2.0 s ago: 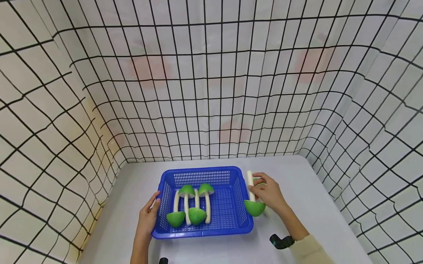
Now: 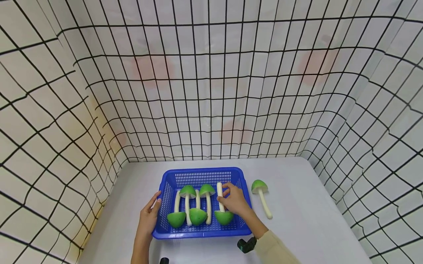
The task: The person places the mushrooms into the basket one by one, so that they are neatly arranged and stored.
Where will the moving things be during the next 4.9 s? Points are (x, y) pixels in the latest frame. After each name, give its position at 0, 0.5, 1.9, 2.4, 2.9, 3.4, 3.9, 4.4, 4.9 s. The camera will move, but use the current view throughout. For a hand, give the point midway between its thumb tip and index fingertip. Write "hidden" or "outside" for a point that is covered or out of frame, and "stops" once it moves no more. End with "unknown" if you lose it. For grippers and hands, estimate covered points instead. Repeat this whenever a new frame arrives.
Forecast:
right hand: (224, 191) (223, 194) (221, 196) (222, 198) (223, 197) (225, 193) (234, 188) (246, 187) (256, 188)

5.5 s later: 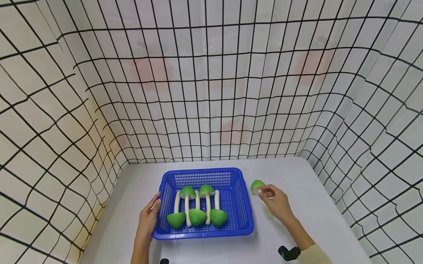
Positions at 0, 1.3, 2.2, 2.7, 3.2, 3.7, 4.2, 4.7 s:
green-capped toy mushroom: (261, 196) (261, 196) (261, 196) (260, 190) (258, 186) (253, 183) (244, 183) (237, 186)
right hand: (264, 191) (268, 200) (265, 201) (264, 195) (261, 191) (257, 186) (247, 186) (240, 189)

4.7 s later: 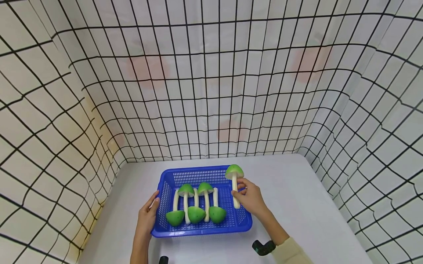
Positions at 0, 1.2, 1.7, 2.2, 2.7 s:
green-capped toy mushroom: (235, 183) (222, 192) (224, 197) stops
right hand: (238, 186) (226, 194) (228, 196) stops

